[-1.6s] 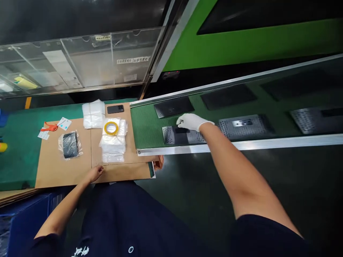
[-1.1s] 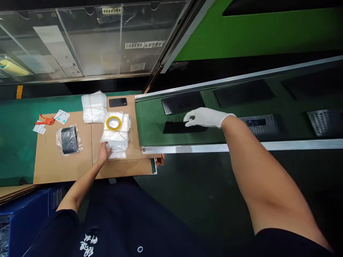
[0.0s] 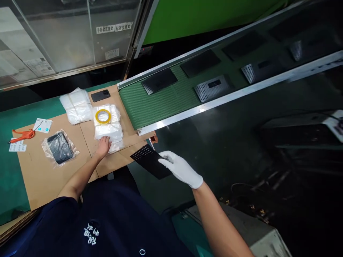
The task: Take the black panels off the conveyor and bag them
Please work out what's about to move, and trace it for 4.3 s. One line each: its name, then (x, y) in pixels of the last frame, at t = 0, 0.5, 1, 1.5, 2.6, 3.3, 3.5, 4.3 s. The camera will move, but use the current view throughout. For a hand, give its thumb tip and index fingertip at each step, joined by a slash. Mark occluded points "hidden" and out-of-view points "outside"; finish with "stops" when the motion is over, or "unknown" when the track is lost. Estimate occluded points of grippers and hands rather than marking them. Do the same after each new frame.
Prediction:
black perforated panel: (151, 161) (145, 167) (133, 163) (124, 157) (122, 154) (122, 151) (120, 149) (111, 121)
left hand: (110, 143)/(111, 138) (110, 148)/(112, 145) (111, 147)/(112, 147) (112, 146)/(112, 148) (111, 141)/(112, 143) (105, 150)/(114, 142) (108, 147)/(116, 142) (97, 131)/(101, 132)
right hand: (158, 159)/(158, 158) (152, 165)/(153, 164) (137, 156)/(137, 157) (124, 149)/(125, 151) (124, 145)/(123, 147) (125, 144)/(123, 145) (123, 142)/(121, 143) (123, 116)/(129, 124)

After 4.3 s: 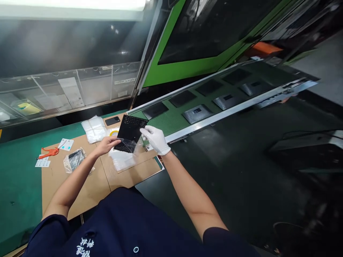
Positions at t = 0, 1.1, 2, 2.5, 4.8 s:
black perforated panel: (130, 133) (114, 140) (114, 155) (108, 158) (92, 155)
black perforated panel: (155, 111) (155, 111) (155, 111) (155, 111) (157, 120)
clear plastic bag: (128, 148) (114, 151) (113, 154) (108, 157) (92, 155)
left hand: (121, 141)/(122, 143) (99, 143)/(101, 151) (97, 150)/(104, 145) (96, 157)/(102, 153) unknown
right hand: (139, 129)/(143, 135) (125, 150)/(123, 151) (120, 150)/(121, 149) (118, 153)/(118, 155) (171, 123)/(169, 123)

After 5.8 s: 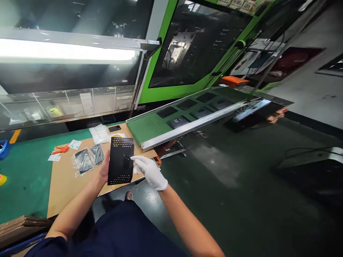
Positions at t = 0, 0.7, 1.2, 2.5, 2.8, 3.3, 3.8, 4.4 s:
black perforated panel: (121, 161) (126, 171) (138, 177) (142, 187) (144, 182) (144, 168) (156, 158) (159, 151)
left hand: (110, 148)/(129, 152) (118, 170)/(136, 162) (134, 189)/(146, 168) (141, 200)/(147, 174) (139, 191)/(146, 171) (124, 159)/(147, 161) (132, 150)/(154, 150) (139, 144)/(159, 143)
right hand: (135, 159)/(131, 159) (136, 158)/(141, 143) (135, 179)/(136, 168) (148, 174)/(143, 177) (150, 168)/(146, 166) (150, 160)/(149, 147) (165, 147)/(164, 143) (170, 140)/(168, 136)

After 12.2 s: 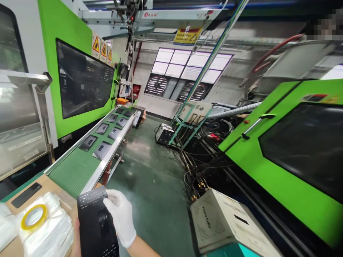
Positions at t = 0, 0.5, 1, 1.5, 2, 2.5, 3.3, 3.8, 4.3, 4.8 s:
black perforated panel: (98, 225) (87, 243) (64, 231) (98, 234) (95, 247) (82, 250) (83, 255) (74, 256) (76, 254) (73, 250)
right hand: (105, 201)/(106, 194) (98, 212)/(101, 205) (90, 224)/(91, 225) (103, 224)/(114, 234) (98, 234)/(109, 243) (85, 240)/(89, 245) (85, 243)/(89, 248) (76, 243)/(81, 248) (77, 241)/(82, 246) (75, 237)/(80, 243)

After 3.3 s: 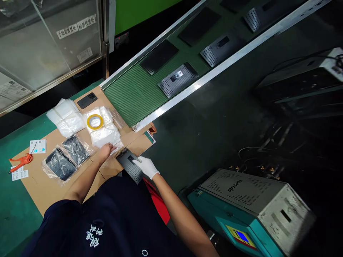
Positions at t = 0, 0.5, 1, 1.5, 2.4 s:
black perforated panel: (131, 166) (125, 162) (126, 161) (124, 158) (122, 156)
left hand: (115, 147)/(113, 151) (114, 147)/(114, 149) (112, 150)/(114, 145) (111, 150)/(113, 149) (107, 159)/(112, 148)
right hand: (133, 161)/(136, 164) (127, 156)/(130, 160) (127, 155)/(131, 159) (126, 152)/(129, 156) (123, 151)/(125, 156)

